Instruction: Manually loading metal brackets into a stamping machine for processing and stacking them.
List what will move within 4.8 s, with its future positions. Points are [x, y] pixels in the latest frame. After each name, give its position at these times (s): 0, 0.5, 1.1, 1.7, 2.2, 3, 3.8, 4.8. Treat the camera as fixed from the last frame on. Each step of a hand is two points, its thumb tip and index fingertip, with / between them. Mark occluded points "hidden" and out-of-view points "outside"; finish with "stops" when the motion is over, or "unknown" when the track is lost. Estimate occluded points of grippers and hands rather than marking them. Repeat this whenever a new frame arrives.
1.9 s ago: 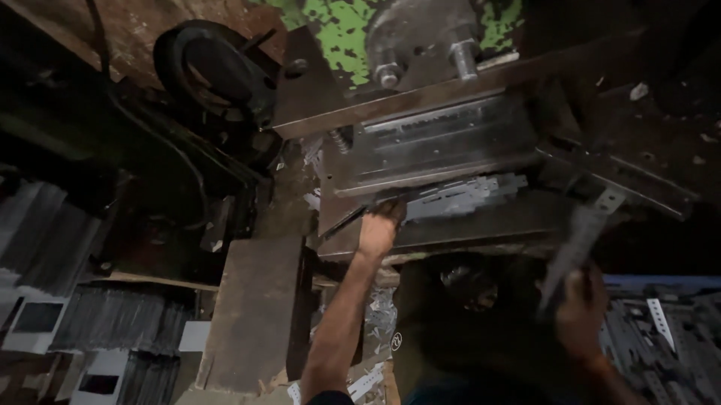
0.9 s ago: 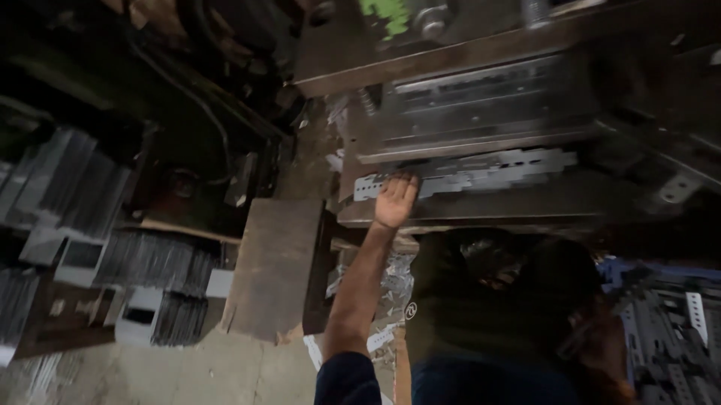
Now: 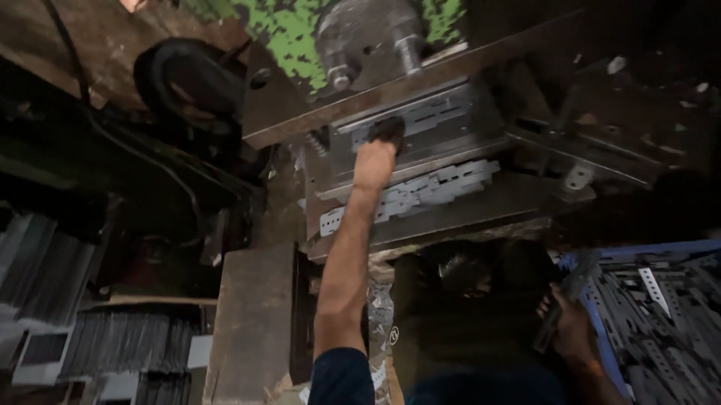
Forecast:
perforated metal bracket: [563, 304] [558, 282] [565, 230] [394, 151] [570, 265] [557, 310] [414, 177] outside
perforated metal bracket: [410, 121] [404, 108] [401, 108] [399, 109] [545, 260] [542, 301] [415, 177] outside
perforated metal bracket: hidden hidden [384, 188] [371, 187] [403, 142] [410, 146] [411, 139] outside
left hand: [393, 146]/[399, 129] [379, 204]/[369, 178] [345, 218]/[342, 208] [350, 214]/[357, 199] [393, 162]/[397, 144] [395, 209]/[388, 199] [386, 215]/[378, 207] [392, 223]/[383, 224]
right hand: [553, 286]/[550, 286] [547, 279]/[542, 274] [538, 249]/[550, 240] [400, 135]/[391, 114] [545, 278]/[544, 271] [552, 297]/[543, 292] [422, 181]/[415, 167] outside

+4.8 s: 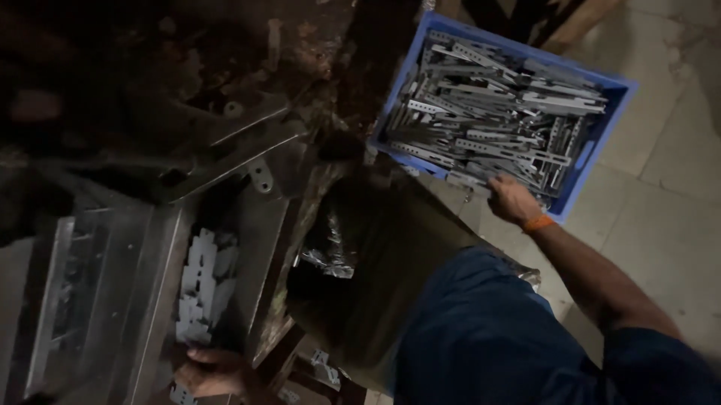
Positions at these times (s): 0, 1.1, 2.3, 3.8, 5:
perforated metal bracket: hidden hidden [102, 280] [57, 253] [57, 253]
left hand: [188, 349]/[193, 349] [208, 358]/[187, 365] [54, 349]/[24, 341] [182, 347]/[160, 354] [165, 333]/[128, 329]
right hand: [492, 198]/[492, 184] [395, 217]/[389, 190] [326, 238]/[315, 219] [321, 234]/[311, 217] [108, 334]/[76, 326]

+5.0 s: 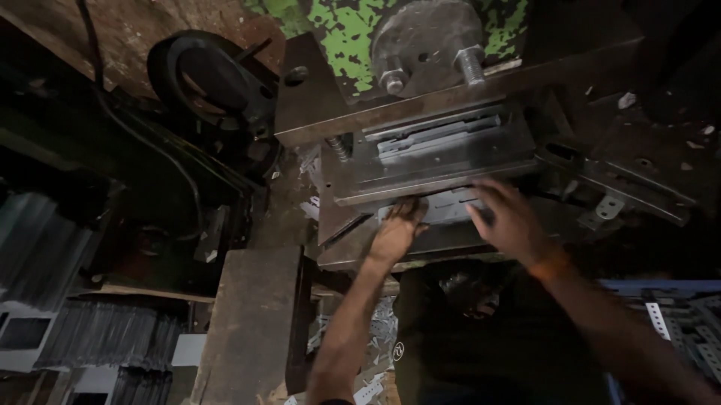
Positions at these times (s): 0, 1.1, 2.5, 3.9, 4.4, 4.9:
perforated metal bracket: [438, 136] [551, 327] [438, 173] [543, 347] [507, 274] [426, 199]
perforated metal bracket: [434, 205] [439, 138] [431, 140] [550, 339] [525, 268] [436, 199]
perforated metal bracket: hidden hidden [429, 198] [464, 152] [451, 156] [439, 160]
left hand: [428, 229]/[425, 204] [434, 161]/[435, 147] [416, 228]/[422, 213] [451, 233]/[442, 217] [430, 236]/[416, 217] [436, 240]/[422, 220]
right hand: [466, 208]/[471, 188] [561, 299]/[554, 301] [456, 185]/[443, 170] [552, 338]/[544, 333] [540, 273]/[543, 257] [451, 198]/[448, 192]

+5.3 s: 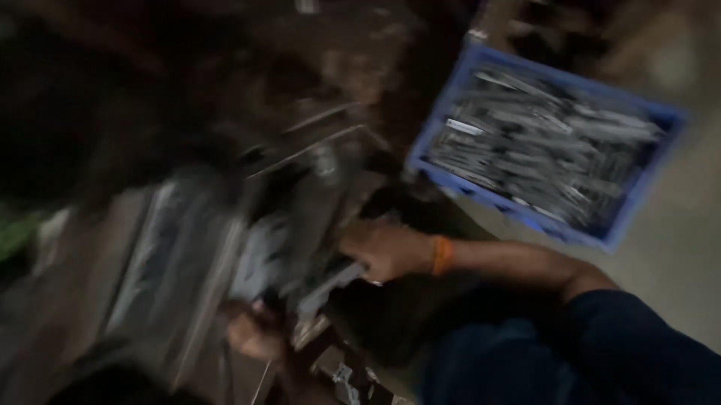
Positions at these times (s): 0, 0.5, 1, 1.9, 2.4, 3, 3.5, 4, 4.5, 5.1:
perforated metal bracket: [344, 276] [583, 188] [563, 207] hidden hidden hidden hidden hidden hidden hidden
perforated metal bracket: [344, 276] [583, 188] [564, 207] hidden hidden hidden hidden hidden hidden hidden
perforated metal bracket: [344, 276] [584, 187] [565, 206] hidden hidden hidden hidden hidden hidden hidden
perforated metal bracket: hidden hidden hidden hidden [270, 279] [150, 258] [148, 259] [144, 255] [139, 251] [389, 189]
perforated metal bracket: hidden hidden hidden hidden hidden hidden hidden [231, 264] [214, 290] [143, 242]
left hand: [260, 308]/[241, 314] [272, 299]/[253, 300] [267, 309]/[247, 308] [258, 320]/[241, 317] [270, 338]/[250, 326] [163, 291]/[144, 275] [252, 314]/[221, 305] [234, 304]/[232, 300] [231, 315]/[219, 296] [165, 272]/[165, 265]
right hand: [363, 267]/[346, 250] [573, 213]/[593, 195] [577, 225]/[582, 204] [541, 214]/[546, 192] [422, 233]/[419, 203] [398, 225]/[390, 196] [385, 239]/[374, 221] [338, 229]/[325, 212] [167, 294]/[129, 274] [375, 184]/[371, 188]

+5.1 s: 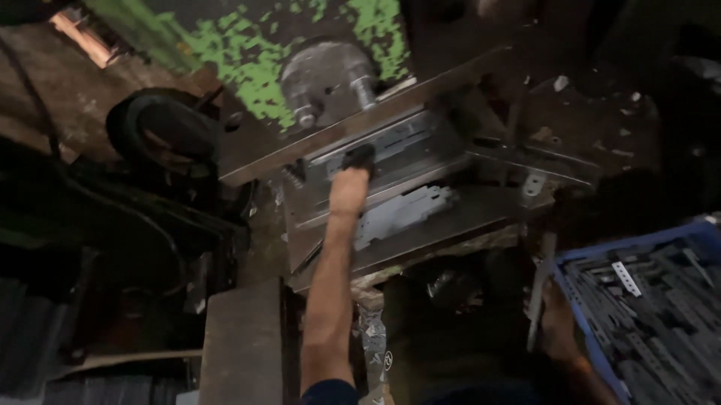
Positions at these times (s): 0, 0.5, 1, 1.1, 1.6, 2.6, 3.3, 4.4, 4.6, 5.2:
perforated metal bracket: [540, 292] [549, 305] [493, 218] [459, 223] [382, 192] [537, 333] [464, 250] [654, 375] outside outside
perforated metal bracket: [381, 146] [381, 154] [380, 168] [380, 171] [380, 185] [525, 323] [464, 250] [654, 374] outside outside
perforated metal bracket: hidden hidden [391, 201] [389, 209] [386, 218] [400, 159] hidden [654, 374] outside outside
left hand: [367, 173]/[369, 169] [390, 245]/[378, 213] [357, 235]/[362, 226] [360, 237]/[365, 223] [375, 246]/[379, 226] [410, 245]/[401, 221] [396, 243]/[382, 222] [392, 254]/[380, 234] [389, 256]/[378, 239] [381, 257]/[367, 241]
right hand: [543, 278]/[532, 277] [540, 288]/[537, 293] [491, 234]/[501, 221] [466, 228]/[463, 207] [390, 191]/[381, 180] [541, 326]/[532, 315] [469, 253]/[474, 238] [621, 384]/[649, 382] outside [708, 340]/[705, 343]

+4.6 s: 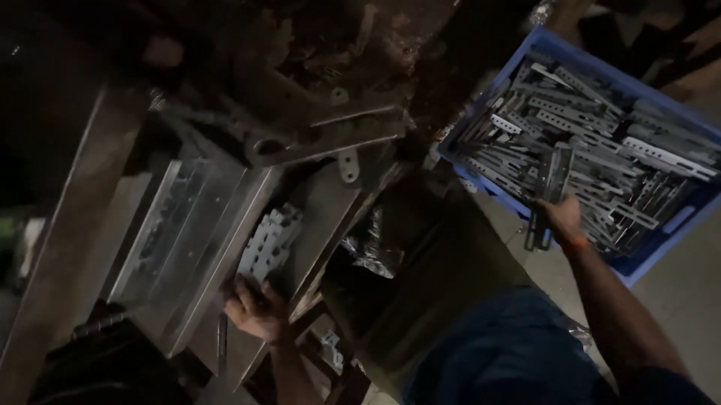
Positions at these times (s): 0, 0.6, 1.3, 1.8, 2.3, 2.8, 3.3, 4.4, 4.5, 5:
perforated metal bracket: [549, 197] [562, 72] hidden hidden hidden hidden hidden hidden hidden hidden
perforated metal bracket: [549, 197] [562, 72] hidden hidden hidden hidden hidden hidden hidden hidden
perforated metal bracket: [549, 197] [560, 72] hidden hidden hidden hidden hidden hidden hidden hidden
perforated metal bracket: hidden hidden hidden [229, 240] [152, 198] [163, 182] hidden [348, 142] [399, 162] [433, 172]
perforated metal bracket: hidden hidden hidden hidden hidden hidden [227, 221] [132, 218] [118, 215] [155, 200]
left hand: [262, 279]/[235, 276] [258, 283]/[233, 278] [254, 290]/[229, 287] [227, 299]/[213, 285] [160, 242]/[148, 225] [250, 259]/[225, 252] [219, 270]/[209, 255] [145, 259]/[122, 245] [132, 247]/[110, 229] [253, 255]/[213, 238]
right hand: [533, 199]/[545, 193] [542, 96]/[542, 97] [493, 195]/[501, 184] [398, 239]/[391, 218] [388, 228]/[381, 207] [396, 242]/[392, 226] [379, 230]/[375, 212] [343, 188]/[337, 174] [388, 173]/[378, 169] [416, 181]/[417, 187]

